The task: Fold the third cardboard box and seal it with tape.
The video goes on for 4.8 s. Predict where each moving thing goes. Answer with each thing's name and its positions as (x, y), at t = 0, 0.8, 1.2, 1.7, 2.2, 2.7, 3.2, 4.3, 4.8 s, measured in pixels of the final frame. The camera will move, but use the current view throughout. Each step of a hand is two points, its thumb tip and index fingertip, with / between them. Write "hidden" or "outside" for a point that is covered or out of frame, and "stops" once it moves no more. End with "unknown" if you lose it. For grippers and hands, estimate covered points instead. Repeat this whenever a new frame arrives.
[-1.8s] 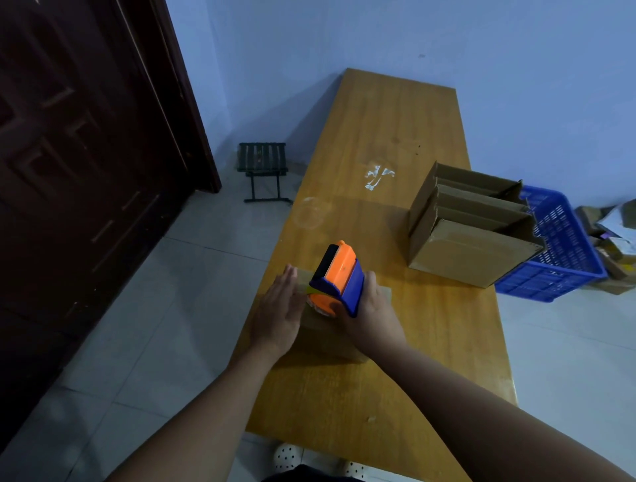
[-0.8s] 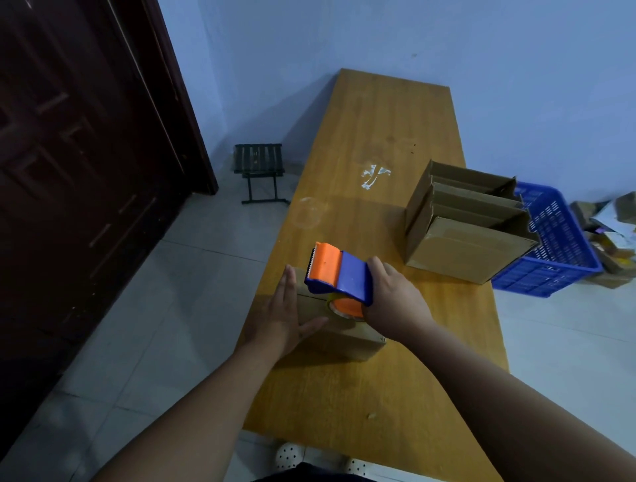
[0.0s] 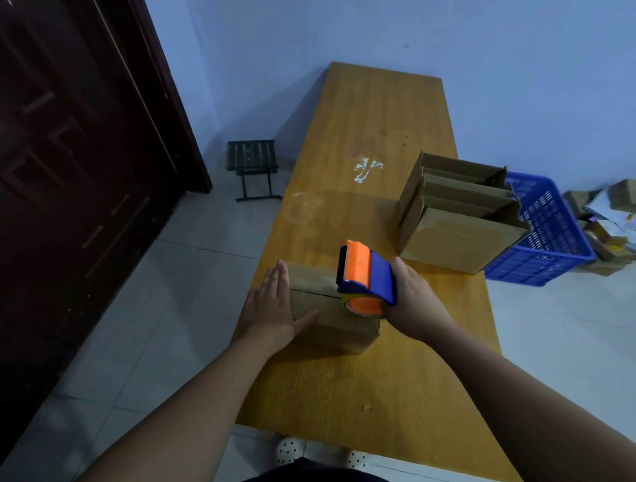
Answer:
small closed cardboard box: (323, 308) (330, 306) (332, 306) (332, 305) (333, 304) (333, 306) (335, 304) (323, 299) (322, 299)
orange and blue tape dispenser: (366, 278) (394, 283) (402, 285) (411, 292) (412, 307) (416, 295) (410, 309) (407, 312) (413, 304)
left hand: (318, 307)/(279, 257) (321, 310)/(284, 257) (324, 311)/(284, 258) (323, 308)/(284, 257) (322, 309)/(287, 256) (324, 311)/(288, 258) (321, 310)/(297, 263) (374, 287)/(372, 269) (383, 299)/(369, 270)
right hand: (368, 299)/(377, 276) (387, 301)/(399, 275) (400, 302)/(409, 277) (411, 310)/(421, 284) (411, 322)/(419, 297) (422, 310)/(427, 282) (413, 322)/(417, 297) (401, 330)/(413, 306) (410, 319)/(417, 293)

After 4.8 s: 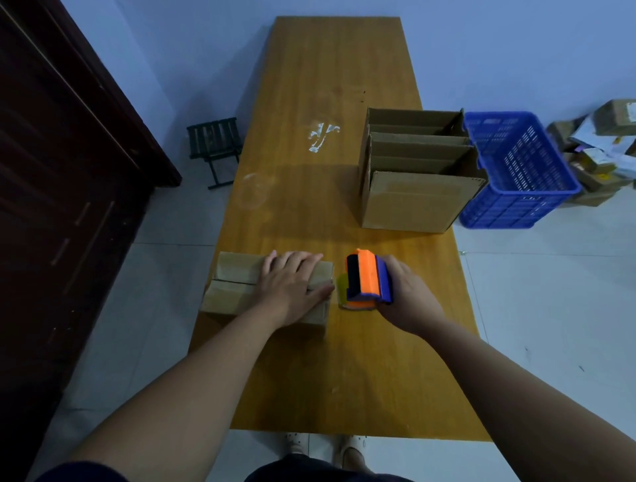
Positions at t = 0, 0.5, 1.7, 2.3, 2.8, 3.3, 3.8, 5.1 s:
small closed cardboard box: (269, 290) (267, 289) (264, 289) (265, 288) (263, 288) (265, 288) (263, 291) (275, 276)
orange and blue tape dispenser: (366, 280) (380, 295) (384, 299) (385, 303) (401, 310) (384, 299) (380, 291) (315, 276)
left hand: (333, 281)/(320, 251) (325, 274)/(320, 251) (331, 276)/(319, 253) (334, 281)/(318, 256) (332, 281)/(320, 256) (340, 285)/(319, 255) (329, 255)/(309, 255) (288, 295)/(264, 256)
right hand: (365, 296)/(368, 268) (383, 308)/(387, 288) (346, 294)/(364, 292) (340, 304)/(363, 298) (371, 312)/(385, 300) (352, 277)/(386, 270) (351, 261)/(366, 263) (307, 234)/(303, 250)

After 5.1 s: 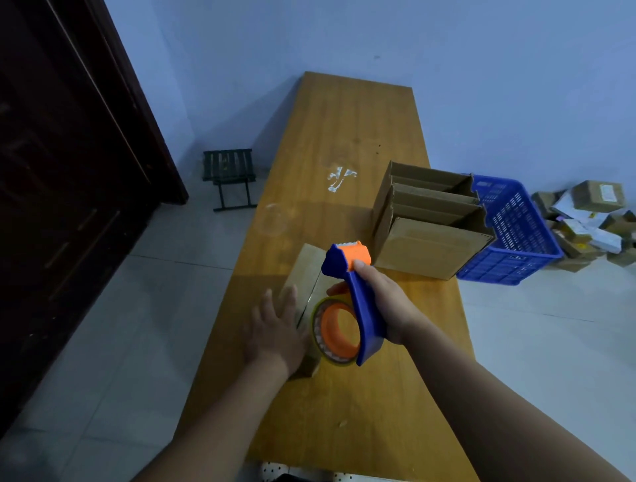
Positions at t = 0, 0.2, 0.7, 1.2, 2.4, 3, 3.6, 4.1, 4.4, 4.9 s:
orange and blue tape dispenser: (350, 305) (352, 309) (348, 303) (339, 305) (342, 303) (350, 309) (337, 304) (340, 303) (336, 304) (335, 301)
left hand: (311, 322)/(292, 282) (314, 313)/(311, 284) (319, 292)/(338, 287) (317, 277)/(330, 289) (304, 295)/(307, 290) (281, 301)/(286, 301) (269, 308)/(273, 306) (272, 308)/(276, 308) (273, 310)/(279, 310) (273, 315)/(277, 317)
right hand: (350, 265)/(336, 280) (354, 268)/(338, 282) (336, 266)/(336, 280) (321, 275)/(325, 281) (338, 327)/(354, 285) (343, 322)/(353, 305) (334, 322)/(347, 294) (342, 328)/(346, 304) (333, 323)/(343, 307) (335, 321)/(344, 305)

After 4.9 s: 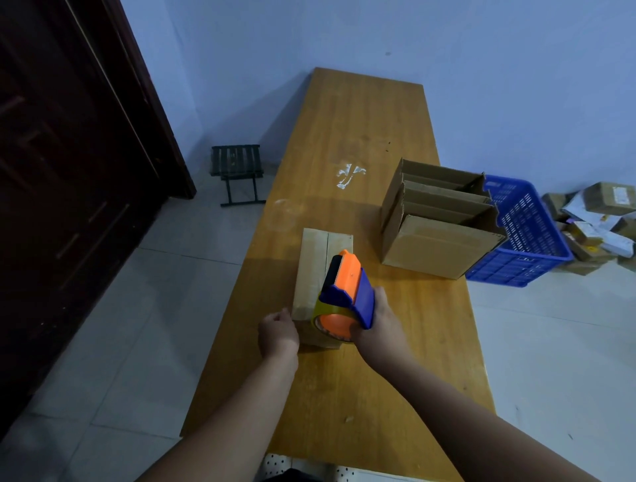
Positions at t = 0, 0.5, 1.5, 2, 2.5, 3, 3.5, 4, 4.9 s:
small closed cardboard box: (321, 285) (321, 285) (328, 286) (328, 284) (332, 285) (330, 285) (336, 283) (342, 281) (340, 275)
orange and blue tape dispenser: (345, 297) (345, 298) (333, 304) (369, 309) (386, 318) (397, 315) (406, 328) (402, 328) (399, 328)
left hand: (282, 309)/(285, 312) (288, 330)/(288, 301) (316, 334)/(310, 318) (324, 352)/(305, 303) (326, 333)/(307, 290) (313, 352)/(302, 307) (322, 348)/(323, 295) (344, 300)/(340, 295) (359, 300)/(355, 264)
right hand: (344, 317)/(354, 302) (343, 318)/(354, 304) (341, 320)/(348, 285) (375, 329)/(382, 296) (383, 339)/(390, 311) (400, 332)/(405, 304) (408, 343)/(413, 316) stops

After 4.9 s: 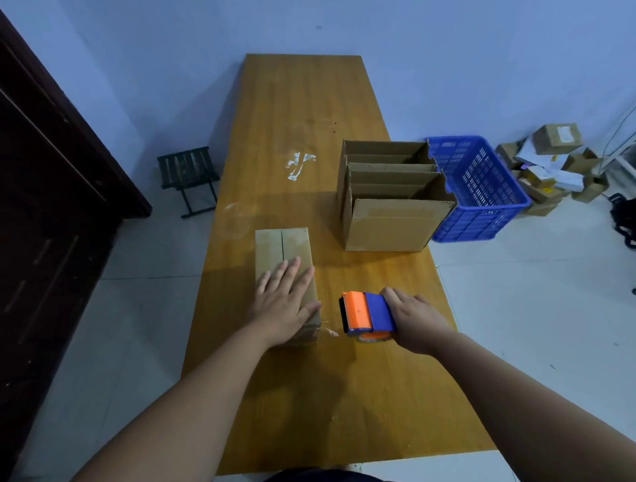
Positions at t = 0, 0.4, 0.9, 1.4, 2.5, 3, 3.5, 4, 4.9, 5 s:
orange and blue tape dispenser: (368, 315) (359, 319) (364, 324) (372, 318) (376, 314) (367, 317) (365, 340) (368, 312) (394, 317) (393, 319)
right hand: (377, 328)/(375, 300) (385, 323)/(372, 293) (344, 327)/(357, 307) (333, 320)/(353, 313) (348, 317)/(369, 308) (343, 328)/(358, 317) (345, 342)/(353, 335) (341, 325)/(357, 311) (363, 317)/(384, 293) (363, 319)/(384, 295)

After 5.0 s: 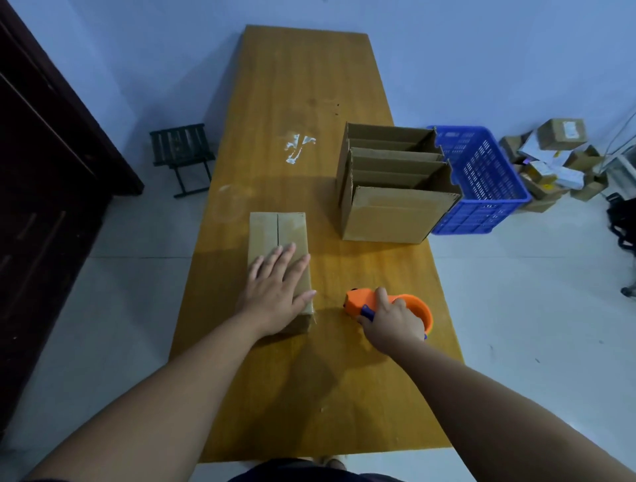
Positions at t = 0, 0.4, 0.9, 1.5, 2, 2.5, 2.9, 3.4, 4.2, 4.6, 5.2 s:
left hand: (314, 288)/(306, 249) (314, 288)/(306, 249) (315, 288)/(306, 250) (315, 289)/(306, 249) (314, 288)/(306, 249) (314, 288)/(305, 250) (314, 288)/(306, 251) (315, 287)/(306, 250) (311, 285)/(306, 251) (309, 280)/(305, 250) (231, 318)/(248, 290)
right hand: (358, 311)/(380, 287) (357, 320)/(376, 296) (357, 322)/(369, 292) (348, 319)/(356, 286) (352, 318)/(345, 292) (349, 314)/(346, 296) (338, 309)/(331, 278) (337, 318)/(329, 291) (296, 361)/(313, 302) (330, 314)/(322, 277) (312, 308)/(293, 285)

